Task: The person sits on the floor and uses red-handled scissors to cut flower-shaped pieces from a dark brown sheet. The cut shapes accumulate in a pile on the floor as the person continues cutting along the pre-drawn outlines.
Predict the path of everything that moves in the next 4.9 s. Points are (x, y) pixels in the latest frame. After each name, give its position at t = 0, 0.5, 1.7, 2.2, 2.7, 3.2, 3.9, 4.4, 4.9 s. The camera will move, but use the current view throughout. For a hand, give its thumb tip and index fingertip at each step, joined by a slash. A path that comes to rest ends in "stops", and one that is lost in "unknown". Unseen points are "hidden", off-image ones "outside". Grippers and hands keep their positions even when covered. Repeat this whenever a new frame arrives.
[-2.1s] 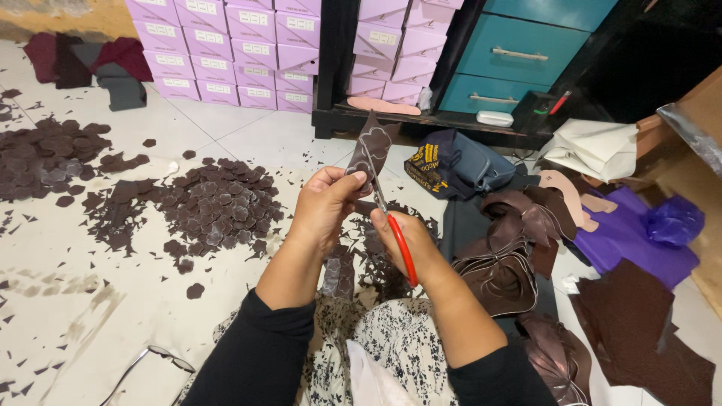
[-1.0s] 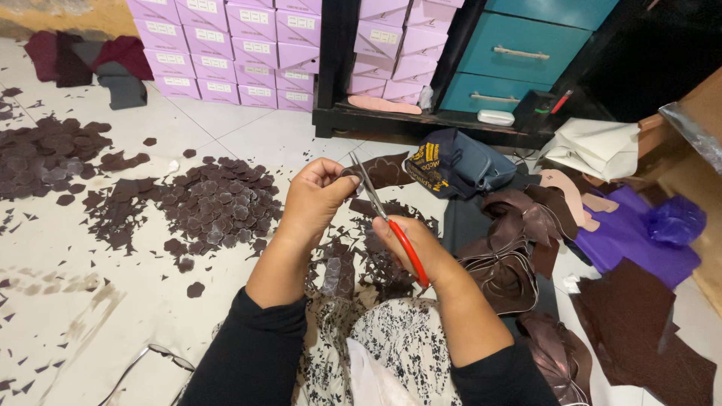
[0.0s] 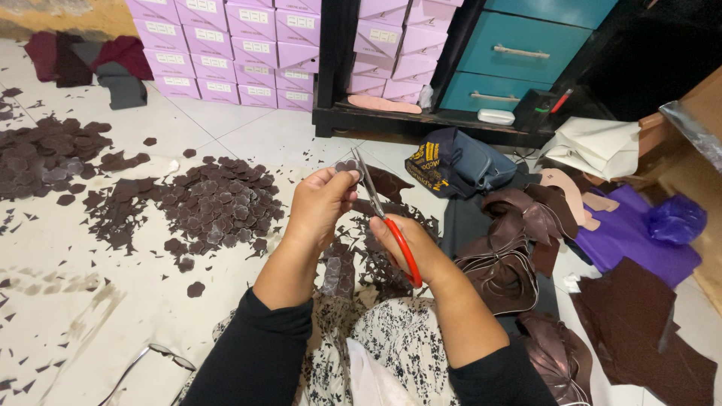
dark brown strip with flower outlines: (384, 183) (380, 187) (373, 195) (373, 198) (375, 197) (382, 191) stops
right hand: (374, 219)/(380, 243) (370, 219)/(385, 245) (371, 222)/(387, 249) (374, 221)/(387, 249) (379, 219)/(380, 249) (382, 211)/(375, 241) (380, 211)/(384, 245) (380, 212)/(381, 242) (384, 207)/(381, 244)

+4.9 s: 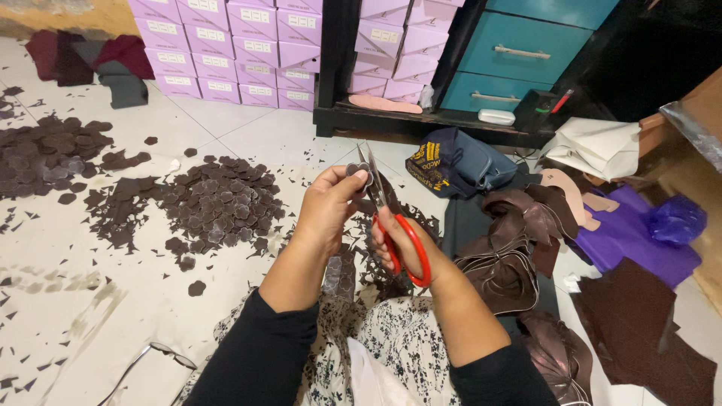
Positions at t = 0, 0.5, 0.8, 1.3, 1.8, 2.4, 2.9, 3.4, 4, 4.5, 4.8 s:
red-handled scissors: (387, 212) (380, 220) (383, 219) (386, 213) (385, 213) (430, 197) (433, 200) (434, 191) (404, 208) (393, 217) (392, 218)
dark brown strip with flower outlines: (385, 191) (361, 168) (368, 201) (387, 194) hidden hidden (399, 211) (387, 196) (364, 176) (360, 174) (358, 173)
small brown flower cutout: (360, 175) (336, 163) (354, 185) (361, 180) (351, 181) (382, 198) hidden hidden hidden hidden hidden
left hand: (362, 174)/(359, 174) (338, 165)/(335, 166) (351, 179)/(349, 185) (358, 175)/(357, 181) (351, 174)/(346, 181) (381, 189)/(382, 196) (295, 153)/(246, 155) (361, 180)/(374, 188) (365, 183)/(366, 181) (359, 176)/(362, 182) (358, 175)/(360, 182)
right hand: (386, 207)/(382, 244) (385, 214)/(373, 254) (382, 215)/(374, 252) (385, 209)/(384, 245) (385, 212)/(389, 247) (404, 209)/(418, 206) (409, 215)/(421, 213) (403, 205)/(416, 208) (384, 215)/(392, 226) (384, 221)/(380, 239) (384, 223)/(381, 239)

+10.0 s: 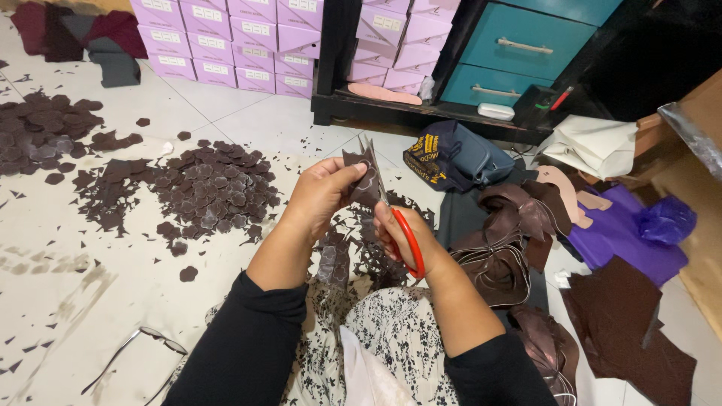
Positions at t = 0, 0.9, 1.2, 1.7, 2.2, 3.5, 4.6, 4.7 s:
dark brown strip with flower outlines: (361, 173) (355, 165) (355, 164) (354, 164) (359, 160) (357, 154) (356, 158) (355, 160)

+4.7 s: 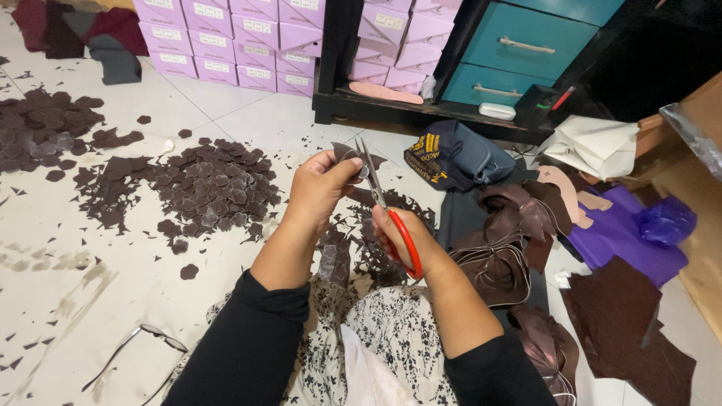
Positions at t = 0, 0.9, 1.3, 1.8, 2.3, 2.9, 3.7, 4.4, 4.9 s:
red-handled scissors: (385, 208) (386, 203) (382, 203) (383, 206) (381, 208) (381, 209) (403, 190) (435, 134) (427, 148)
dark brown strip with flower outlines: (355, 159) (360, 161) (351, 160) (351, 162) (349, 164) (345, 164) (355, 165) (395, 146) (386, 154)
left hand: (356, 160)/(356, 160) (363, 160)/(363, 157) (353, 156)/(352, 156) (353, 164)/(350, 161) (354, 166)/(351, 162) (350, 165)/(347, 161) (358, 172)/(361, 159) (390, 152)/(391, 133) (382, 163)/(383, 165)
right hand: (380, 207)/(380, 235) (375, 199)/(381, 230) (371, 202)/(379, 232) (378, 205)/(379, 236) (374, 210)/(380, 237) (374, 209)/(386, 239) (383, 193)/(384, 205) (409, 147)/(411, 144) (398, 159)/(399, 159)

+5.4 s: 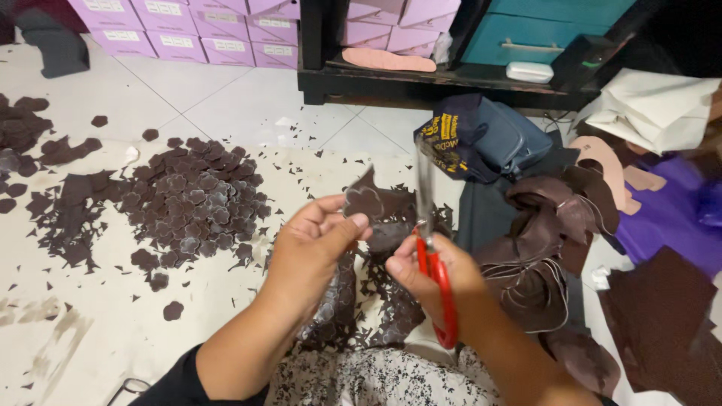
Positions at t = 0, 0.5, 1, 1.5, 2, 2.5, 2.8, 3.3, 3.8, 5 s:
red-handled scissors: (426, 242) (426, 269) (405, 265) (392, 253) (390, 251) (394, 256) (394, 260) (398, 266) (397, 268) (405, 250)
dark brown strip with flower outlines: (368, 200) (372, 193) (379, 199) (359, 186) (361, 183) (357, 191) (366, 204) (369, 213) (369, 216) (337, 175)
left hand: (357, 221)/(357, 204) (366, 219)/(358, 208) (368, 222)/(360, 210) (348, 208)/(341, 198) (348, 209)/(343, 195) (340, 207)/(317, 180) (344, 217)/(322, 186) (346, 220)/(325, 192) (349, 223)/(327, 203) (330, 199)/(315, 175)
right hand: (394, 262)/(401, 258) (395, 291)/(403, 289) (383, 289)/(393, 292) (379, 260)/(391, 281) (380, 263)/(381, 277) (390, 268)/(391, 290) (390, 273)/(394, 295) (389, 280)/(405, 298) (390, 284)/(405, 300) (391, 267)/(408, 282)

